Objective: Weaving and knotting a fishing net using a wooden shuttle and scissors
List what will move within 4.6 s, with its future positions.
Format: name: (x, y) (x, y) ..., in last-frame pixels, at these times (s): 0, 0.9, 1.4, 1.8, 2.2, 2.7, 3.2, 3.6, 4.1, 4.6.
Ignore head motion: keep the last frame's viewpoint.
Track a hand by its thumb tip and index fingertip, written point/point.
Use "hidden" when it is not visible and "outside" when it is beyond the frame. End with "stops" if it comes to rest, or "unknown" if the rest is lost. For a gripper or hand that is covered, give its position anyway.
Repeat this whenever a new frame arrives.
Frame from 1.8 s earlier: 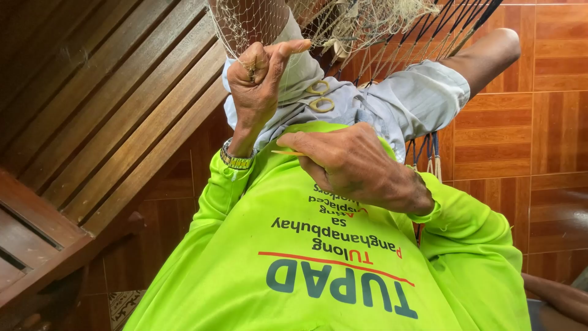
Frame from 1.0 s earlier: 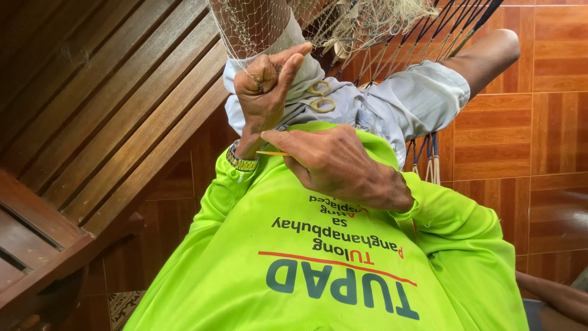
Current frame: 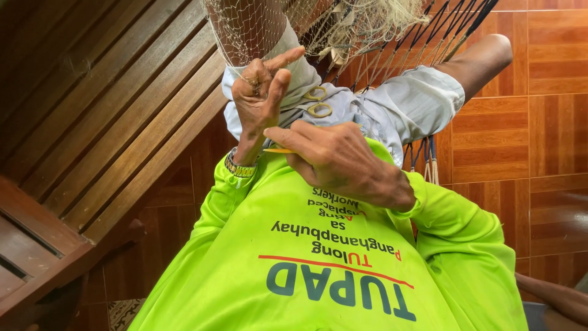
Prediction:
wooden netting shuttle: (299, 153) (360, 99) (356, 63) (351, 67) (335, 67) (331, 68) (330, 73) (312, 66) (297, 157) (320, 130)
pale nylon fishing net: (294, 28) (295, 29) (293, 18) (295, 25) (294, 24) (293, 23) (294, 24) (295, 21) (296, 18) (295, 3)
left hand: (287, 71)/(269, 94) (273, 77)/(262, 93) (274, 84)/(264, 99) (272, 85)/(263, 99) (272, 83)/(264, 98) (269, 79)/(259, 91) (273, 79)/(272, 94) (269, 82)/(268, 90) (261, 70)/(260, 81) (261, 70)/(266, 81)
right hand: (290, 148)/(269, 131) (320, 113)/(313, 96) (333, 58)/(320, 37) (333, 68)/(321, 49) (322, 67)/(313, 52) (320, 70)/(316, 65) (296, 72)/(284, 64) (273, 88)/(272, 75) (297, 182)/(286, 175) (303, 115)/(292, 85)

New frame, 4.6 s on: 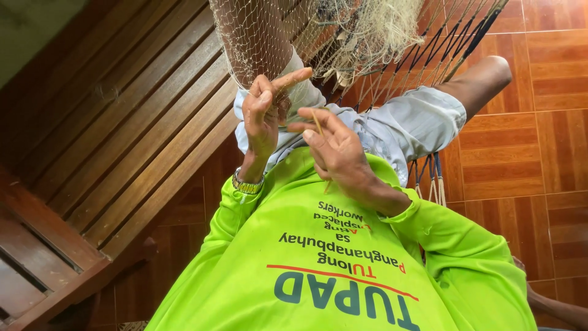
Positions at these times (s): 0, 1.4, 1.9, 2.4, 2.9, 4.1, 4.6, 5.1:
wooden netting shuttle: (322, 147) (295, 186) (296, 188) (377, 91) (341, 107) (342, 105) (332, 112) (316, 119)
pale nylon fishing net: (298, 37) (297, 46) (298, 46) (296, 45) (292, 47) (294, 52) stops
left hand: (268, 95)/(273, 104) (306, 92)/(279, 110) (293, 89)/(279, 113) (265, 99)/(261, 106) (268, 102)/(265, 110) (284, 121)/(269, 119) (287, 122)/(273, 121) (280, 113)/(277, 109)
right hand: (306, 133)/(296, 107) (281, 179)/(260, 168) (284, 181)/(262, 167) (383, 95)/(364, 65) (335, 111)/(315, 89) (334, 105)/(331, 100) (323, 114)/(316, 108) (301, 120)/(292, 95)

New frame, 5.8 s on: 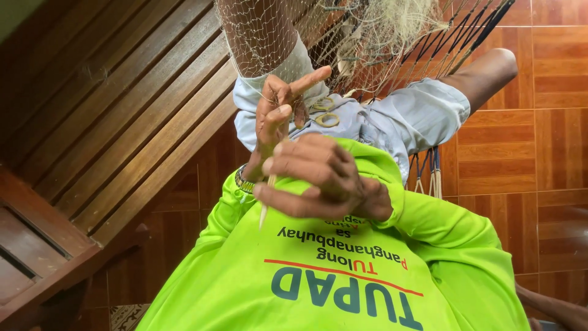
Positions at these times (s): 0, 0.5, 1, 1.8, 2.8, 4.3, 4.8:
wooden netting shuttle: (268, 191) (260, 226) (292, 192) (337, 93) (324, 99) (371, 113) (359, 153)
left hand: (288, 104)/(283, 102) (304, 103)/(283, 98) (279, 88)/(273, 96) (276, 88)/(278, 103) (286, 91)/(295, 103) (293, 103)/(278, 106) (297, 102)/(279, 106)
right hand: (255, 180)/(260, 185) (264, 225)/(249, 222) (302, 199)/(287, 198) (341, 112)/(335, 102) (319, 100)/(305, 87) (355, 117)/(345, 113) (335, 161)/(317, 153)

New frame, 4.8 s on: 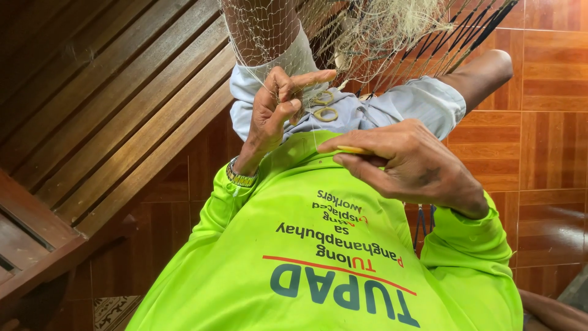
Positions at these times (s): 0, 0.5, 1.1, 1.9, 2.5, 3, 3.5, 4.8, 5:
wooden netting shuttle: (363, 152) (346, 167) hidden hidden (331, 105) (334, 100) (332, 102) (384, 101) (384, 101)
left hand: (300, 97)/(281, 100) (298, 98)/(278, 100) (296, 98)/(277, 95) (286, 90)/(282, 95) (279, 85)/(277, 97) (278, 84)/(286, 93) (287, 89)/(296, 94) (304, 98)/(292, 98) (307, 94)/(291, 100)
right hand: (338, 159)/(320, 151) (330, 168)/(301, 163) (295, 176)/(280, 152) (302, 175)/(275, 148) (323, 107)/(312, 89) (317, 96)/(312, 88) (304, 99)/(302, 76) (355, 107)/(351, 102) (353, 110)/(349, 106)

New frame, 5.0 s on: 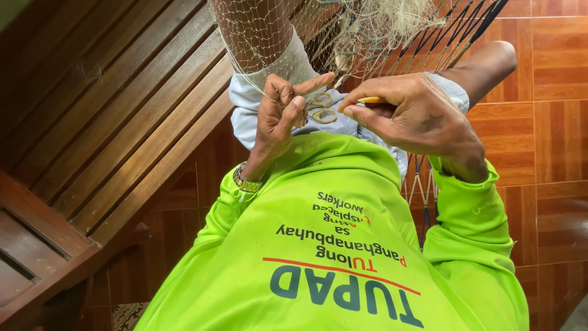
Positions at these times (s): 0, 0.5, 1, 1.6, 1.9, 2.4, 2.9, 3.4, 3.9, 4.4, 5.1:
wooden netting shuttle: (377, 100) (375, 100) (370, 102) (362, 105) (311, 162) hidden hidden hidden hidden hidden hidden
yellow-handled scissors: (312, 108) (312, 108) (312, 108) (312, 108) (312, 108) (312, 108) (312, 108) (322, 105) (382, 116) (347, 93) (335, 87)
left hand: (301, 98)/(286, 104) (297, 95)/(283, 102) (294, 94)/(281, 100) (290, 89)/(277, 96) (303, 80)/(278, 75) (310, 73)/(275, 63) (312, 95)/(287, 67) (311, 97)/(280, 76) (308, 101)/(276, 80) stops
right hand: (346, 111)/(342, 108) (345, 104)/(339, 103) (342, 105)/(337, 104) (334, 110)/(334, 109) (297, 159)/(289, 145) (279, 181)/(268, 158) (321, 113)/(312, 100) (326, 114)/(311, 96) (392, 134)/(392, 99) (359, 106)/(369, 78) (349, 96)/(354, 75)

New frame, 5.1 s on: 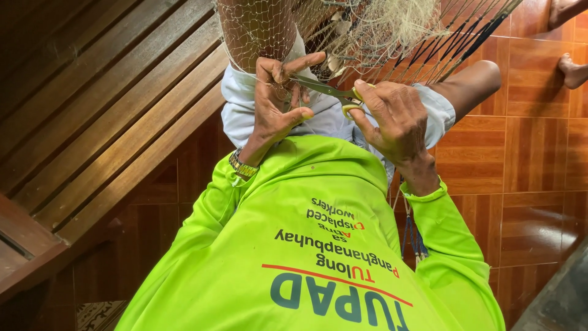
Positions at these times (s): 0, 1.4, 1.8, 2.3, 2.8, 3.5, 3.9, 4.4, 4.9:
wooden netting shuttle: hidden hidden hidden hidden (309, 127) (383, 76) (416, 89) (462, 100) (504, 96)
yellow-handled scissors: (338, 94) (357, 91) stops
pale nylon fishing net: (301, 31) (307, 31) (306, 31) (308, 26) (304, 26) (320, 6) (324, 10) (332, 9) (346, 26)
left hand: (313, 108)/(278, 84) (279, 73)/(277, 80) (278, 72)/(278, 79) (268, 67)/(274, 76) (257, 72)/(277, 59) (251, 79)/(254, 34) (241, 66)/(222, 20) (178, 25)/(105, 18) (236, 65)/(192, 23)
right hand: (350, 103)/(359, 83) (362, 100)/(367, 87) (354, 112)/(347, 108) (298, 130)/(286, 125) (322, 128)/(316, 122) (373, 60)/(327, 53) (406, 70)/(368, 98) (438, 87)/(418, 60) (491, 71)/(479, 40)

